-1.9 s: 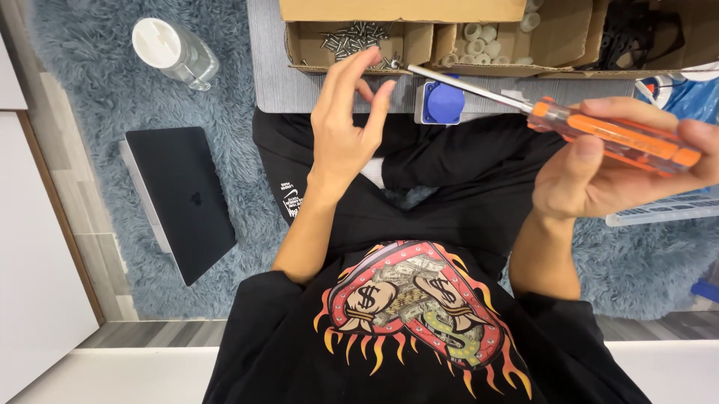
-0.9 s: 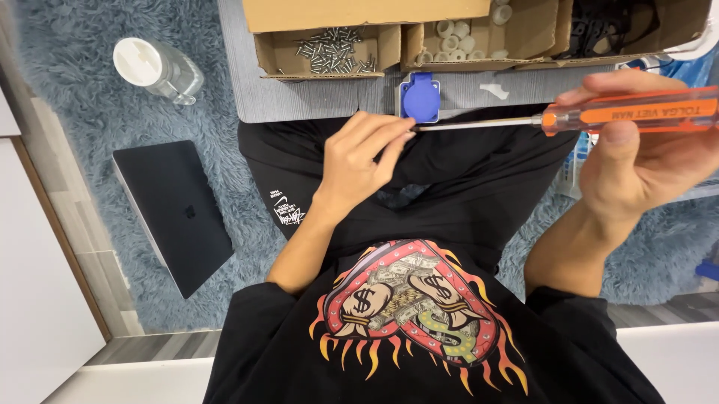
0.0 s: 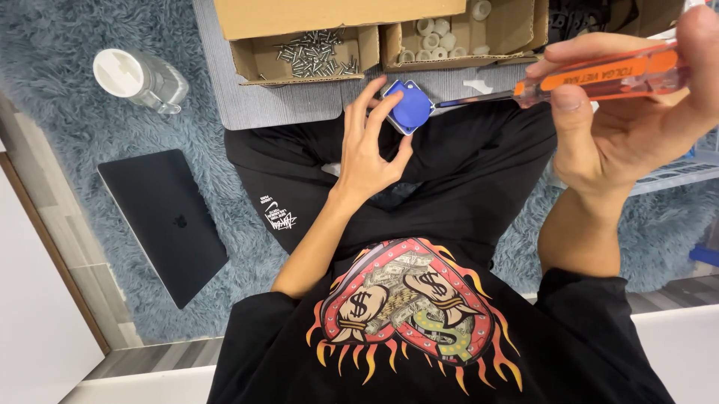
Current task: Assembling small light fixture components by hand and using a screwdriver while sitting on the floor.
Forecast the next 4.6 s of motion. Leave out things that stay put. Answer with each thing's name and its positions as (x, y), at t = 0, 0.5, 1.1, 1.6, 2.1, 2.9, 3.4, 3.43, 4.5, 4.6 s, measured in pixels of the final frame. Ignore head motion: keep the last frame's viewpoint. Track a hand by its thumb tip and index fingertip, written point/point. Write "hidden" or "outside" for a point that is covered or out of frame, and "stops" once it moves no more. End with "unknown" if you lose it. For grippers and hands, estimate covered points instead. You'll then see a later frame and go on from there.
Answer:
orange-handled screwdriver: (545, 88) (520, 73) (511, 79) (517, 83) (506, 93) (503, 95) (506, 93) (507, 92) (507, 98) (508, 102)
right hand: (571, 75)/(700, 24) (511, 77)/outside (537, 87)/outside (486, 70)/(571, 19) (527, 102)/(577, 32) (503, 104)/(549, 48) (477, 84)/(553, 40) (475, 84)/(556, 39) (462, 87)/(553, 49) (438, 106)/(544, 57)

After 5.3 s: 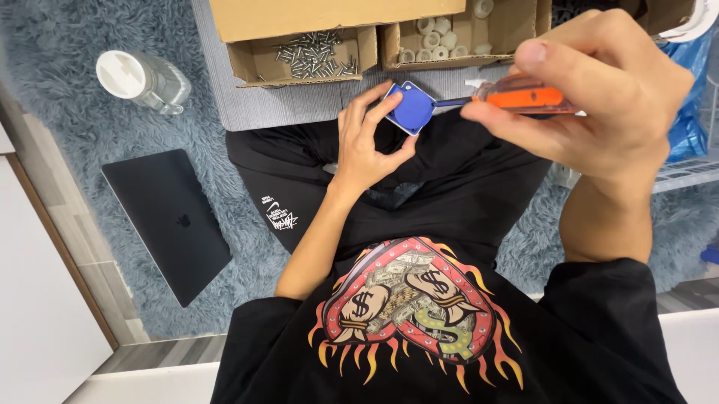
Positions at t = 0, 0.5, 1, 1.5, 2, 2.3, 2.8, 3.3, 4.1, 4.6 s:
orange-handled screwdriver: (500, 98) (500, 104) (502, 92) (500, 96) (511, 75) (420, 62) (439, 70) (494, 145) (488, 153) (486, 170)
blue-capped socket with white housing: (410, 108) (410, 109) (412, 109) (414, 106) (416, 102) (413, 91) stops
small silver screw: hidden hidden hidden hidden hidden hidden hidden (341, 121) (353, 147) (364, 166)
left hand: (414, 132)/(398, 96) (415, 134)/(398, 97) (416, 133)/(400, 97) (418, 130)/(401, 94) (421, 126)/(404, 92) (428, 112)/(400, 84) (421, 132)/(398, 107) (343, 136)/(333, 113) (348, 149)/(349, 142) (358, 169)/(362, 158)
right hand: (465, 98)/(530, 51) (507, 106)/(545, 49) (469, 117)/(527, 37) (461, 94)/(538, 42) (535, 81)/(665, 39) (416, 76)/(442, 51) (447, 79)/(484, 55) (530, 156)/(579, 141) (523, 155)/(554, 143) (518, 174)/(547, 163)

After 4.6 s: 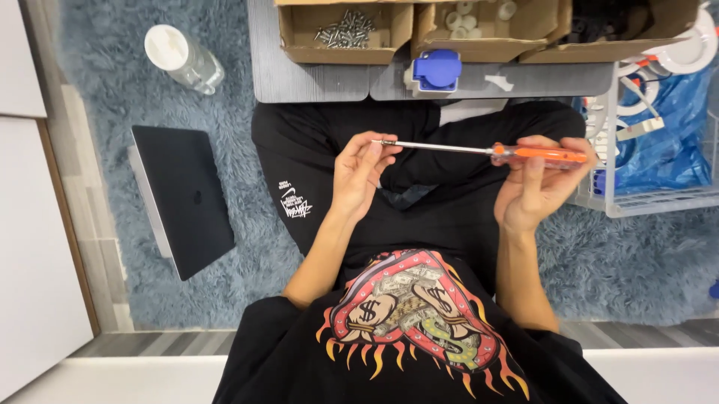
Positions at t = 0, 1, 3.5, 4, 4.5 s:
orange-handled screwdriver: (503, 153) (602, 58) (543, 21) (540, 31) (546, 15)
small silver screw: (385, 143) (483, 104) (468, 85) stops
left hand: (378, 147)/(383, 138) (434, 96)/(436, 69) (439, 98)/(435, 72) stops
right hand: (535, 154)/(564, 148) (634, 34)/outside (480, 21)/outside (537, 30)/(559, 16) (496, 13)/outside

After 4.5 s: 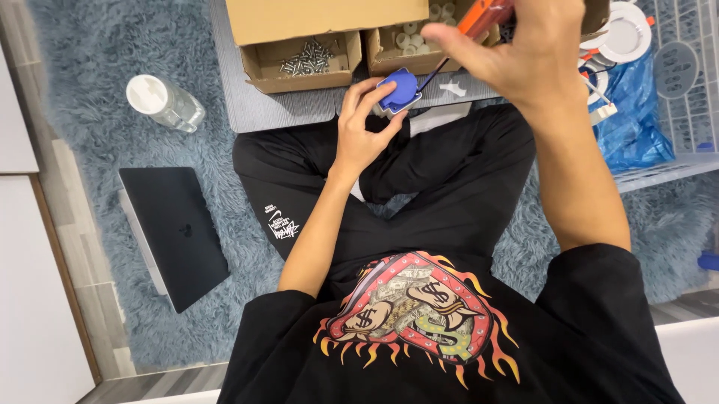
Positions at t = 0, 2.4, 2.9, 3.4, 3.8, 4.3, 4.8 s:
orange-handled screwdriver: (470, 25) (461, 53) (463, 47) (465, 40) (458, 42) (468, 44) (465, 31)
right hand: (428, 29)/outside (476, 60)/(460, 50) unknown

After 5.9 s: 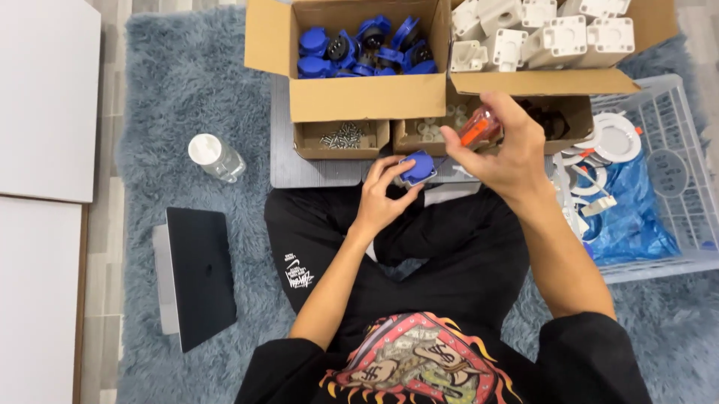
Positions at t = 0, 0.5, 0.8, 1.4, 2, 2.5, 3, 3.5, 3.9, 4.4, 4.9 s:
orange-handled screwdriver: (469, 136) (469, 136) (468, 133) (467, 138) (472, 141) (478, 137) (406, 137) (404, 137) (471, 156) (483, 226) (480, 239)
small silver screw: hidden hidden hidden hidden hidden hidden hidden hidden (369, 135) (382, 218) (389, 238)
left hand: (419, 185)/(412, 160) (420, 186)/(412, 161) (419, 183)/(412, 159) (420, 185)/(413, 161) (420, 185)/(412, 161) (421, 187)/(413, 165) (421, 188)/(408, 169) (428, 185)/(416, 174) (434, 204)/(410, 189) (371, 228)/(374, 209) (382, 242)/(384, 230)
right hand: (445, 133)/(483, 98) (476, 145)/(481, 89) (457, 139)/(477, 87) (461, 144)/(475, 92) (449, 142)/(480, 89) (491, 139)/(538, 117) (401, 148)/(421, 134) (400, 146)/(420, 132) (496, 160)/(531, 156) (510, 230)/(537, 219) (508, 240)/(535, 228)

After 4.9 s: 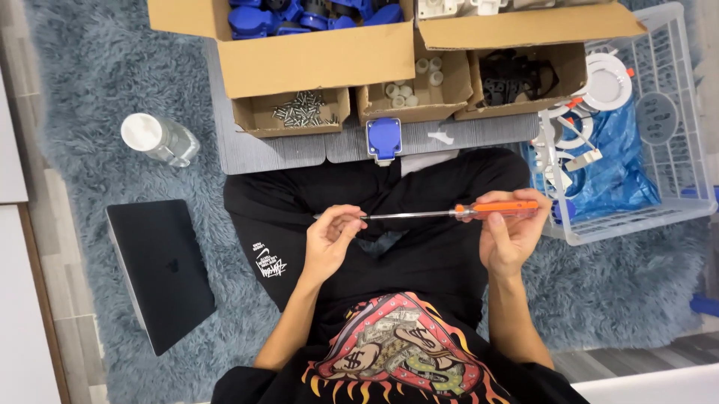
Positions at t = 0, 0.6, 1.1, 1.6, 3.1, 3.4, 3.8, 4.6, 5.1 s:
orange-handled screwdriver: (463, 212) (462, 207) (447, 214) (438, 216) (476, 109) (455, 100) (451, 98) (453, 97) (450, 111)
small silver screw: (364, 218) (362, 216) (364, 239) (373, 243) (404, 142) (412, 141) (422, 139) (415, 143) (413, 144)
left hand: (357, 221)/(359, 209) (363, 221)/(360, 216) (366, 240)/(366, 241) (379, 244)/(375, 242) (397, 162)/(382, 133) (403, 159)/(383, 132) stops
right hand: (492, 212)/(521, 196) (489, 208)/(519, 189) (462, 214)/(499, 171) (452, 215)/(485, 174) (484, 106)/(554, 55) (447, 112)/(491, 42) (420, 106)/(449, 51) (429, 102)/(443, 51) (422, 112)/(451, 52)

